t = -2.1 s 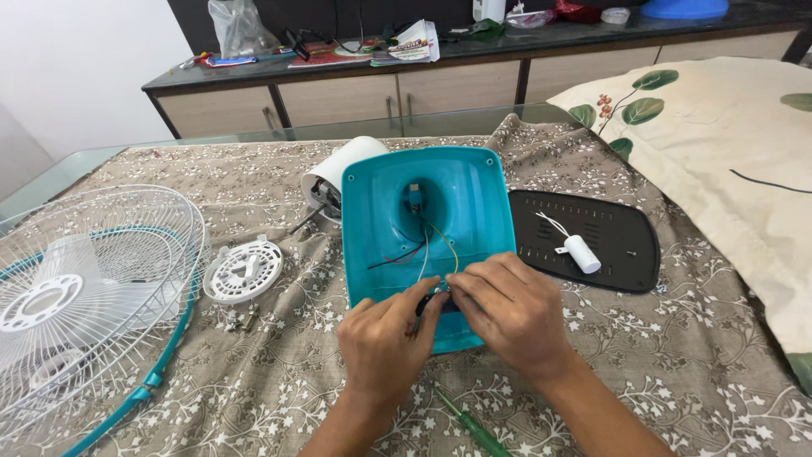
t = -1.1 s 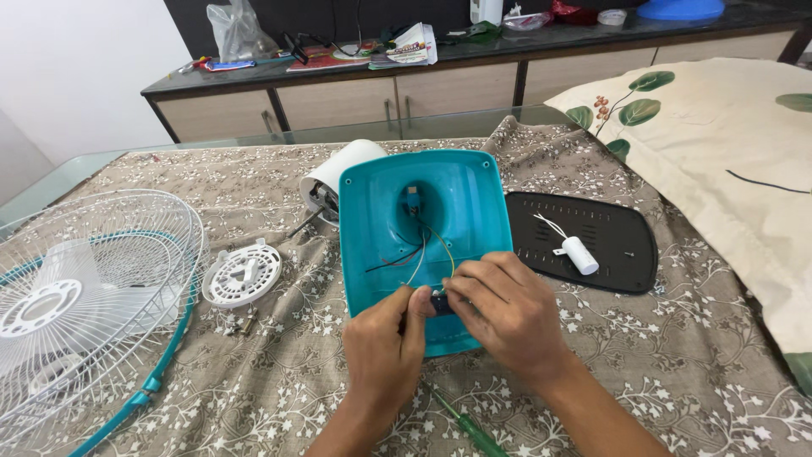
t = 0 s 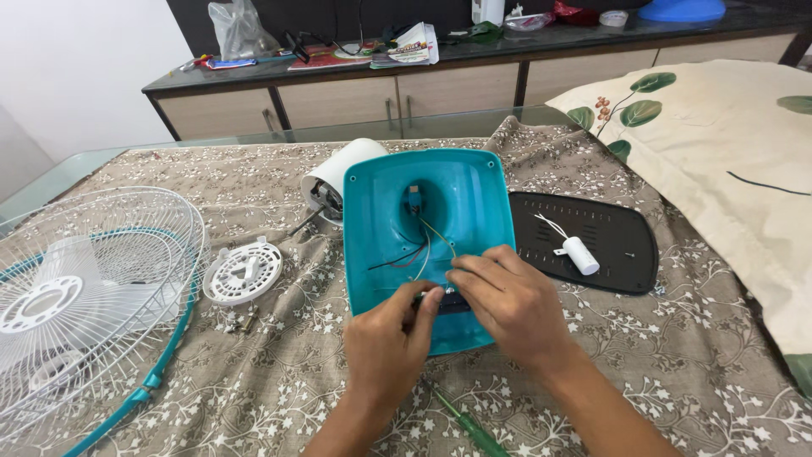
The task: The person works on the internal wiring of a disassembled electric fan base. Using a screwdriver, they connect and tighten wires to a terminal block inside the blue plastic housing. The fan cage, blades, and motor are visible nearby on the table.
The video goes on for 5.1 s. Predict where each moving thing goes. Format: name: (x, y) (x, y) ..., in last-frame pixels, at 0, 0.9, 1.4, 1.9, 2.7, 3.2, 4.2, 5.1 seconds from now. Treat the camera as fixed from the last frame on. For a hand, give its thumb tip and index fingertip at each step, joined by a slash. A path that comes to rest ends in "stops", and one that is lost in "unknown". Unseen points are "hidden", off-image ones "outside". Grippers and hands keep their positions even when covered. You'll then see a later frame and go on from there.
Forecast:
right hand: (461, 293)/(455, 273) (460, 283)/(453, 268) (467, 287)/(453, 268) (473, 287)/(454, 269) (473, 285)/(458, 271) (474, 287)/(456, 274) stops

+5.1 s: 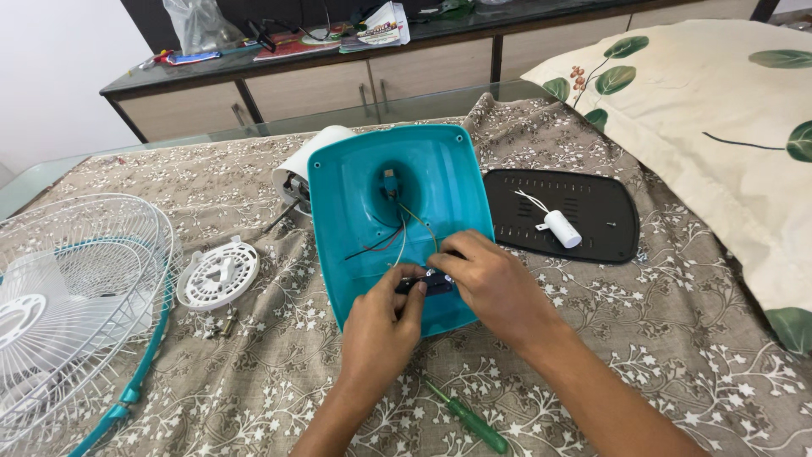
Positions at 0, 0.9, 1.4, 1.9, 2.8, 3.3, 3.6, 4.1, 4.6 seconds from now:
right hand: (456, 275)/(435, 259) (451, 273)/(434, 257) (449, 275)/(434, 261) (452, 273)/(433, 261) (441, 273)/(432, 260) (443, 275)/(425, 247) (443, 275)/(421, 239) (432, 284)/(418, 237) (431, 284)/(420, 239)

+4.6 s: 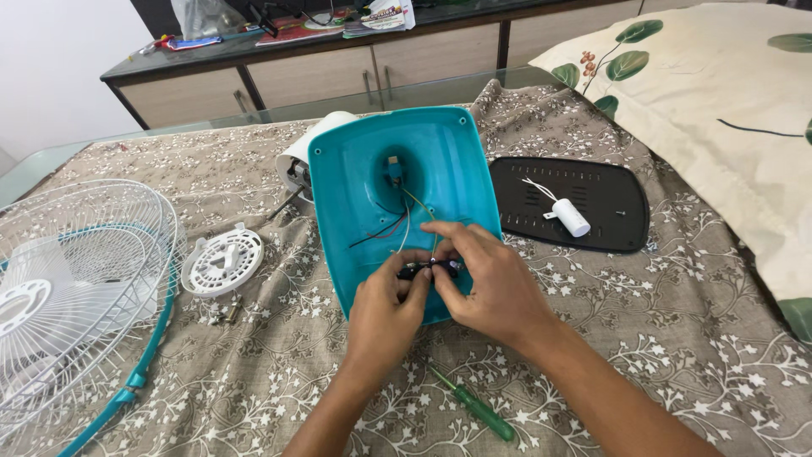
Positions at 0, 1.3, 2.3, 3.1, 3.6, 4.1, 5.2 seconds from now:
left hand: (426, 273)/(427, 261) (429, 273)/(429, 265) (433, 275)/(430, 263) (435, 276)/(429, 265) (430, 270)/(413, 242) (422, 268)/(417, 266) (416, 262)/(414, 254)
right hand: (438, 273)/(427, 227) (446, 255)/(443, 248) (460, 260)/(436, 243) (455, 256)/(444, 242) (445, 261)/(435, 246) (448, 264)/(434, 251) (438, 261)/(434, 250)

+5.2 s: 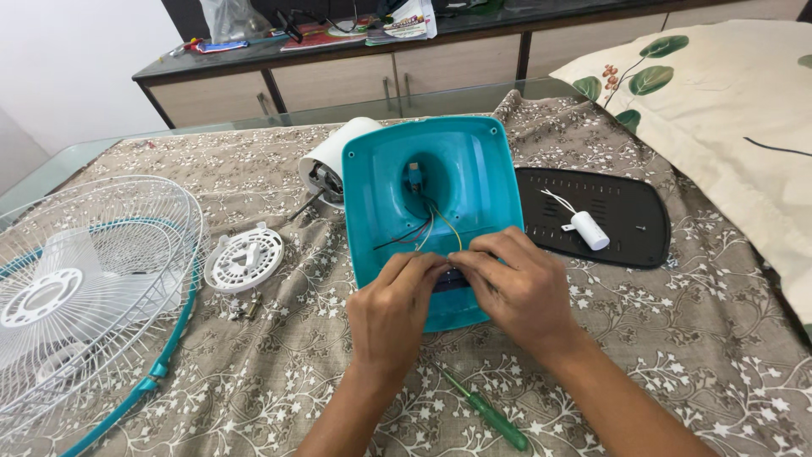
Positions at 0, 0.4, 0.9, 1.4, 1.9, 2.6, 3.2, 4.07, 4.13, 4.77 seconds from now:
left hand: (438, 268)/(436, 260) (442, 269)/(436, 260) (437, 261)/(428, 265) (438, 257)/(426, 263) (458, 280)/(446, 257) stops
right hand: (460, 268)/(457, 256) (459, 268)/(456, 259) (464, 273)/(452, 256) (475, 256)/(472, 248) (480, 262)/(459, 241) (476, 265)/(472, 250) (493, 267)/(467, 248) (487, 264)/(465, 250) stops

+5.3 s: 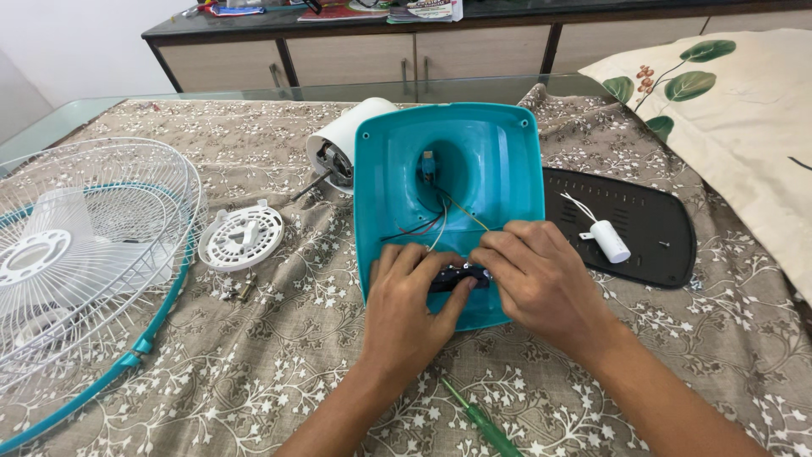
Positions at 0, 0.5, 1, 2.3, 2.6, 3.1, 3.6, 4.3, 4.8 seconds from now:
left hand: (469, 285)/(458, 264) (469, 285)/(458, 263) (468, 285)/(457, 263) (471, 284)/(454, 260) (468, 282)/(458, 259) (462, 270)/(455, 262) (461, 274)/(456, 268) (471, 287)/(462, 283) (475, 278)/(464, 263)
right hand: (499, 270)/(477, 250) (499, 272)/(476, 251) (494, 271)/(476, 253) (491, 270)/(472, 252) (478, 268)/(473, 248) (480, 268)/(480, 242) (492, 277)/(476, 258) (481, 264)/(498, 274) (486, 265)/(491, 264)

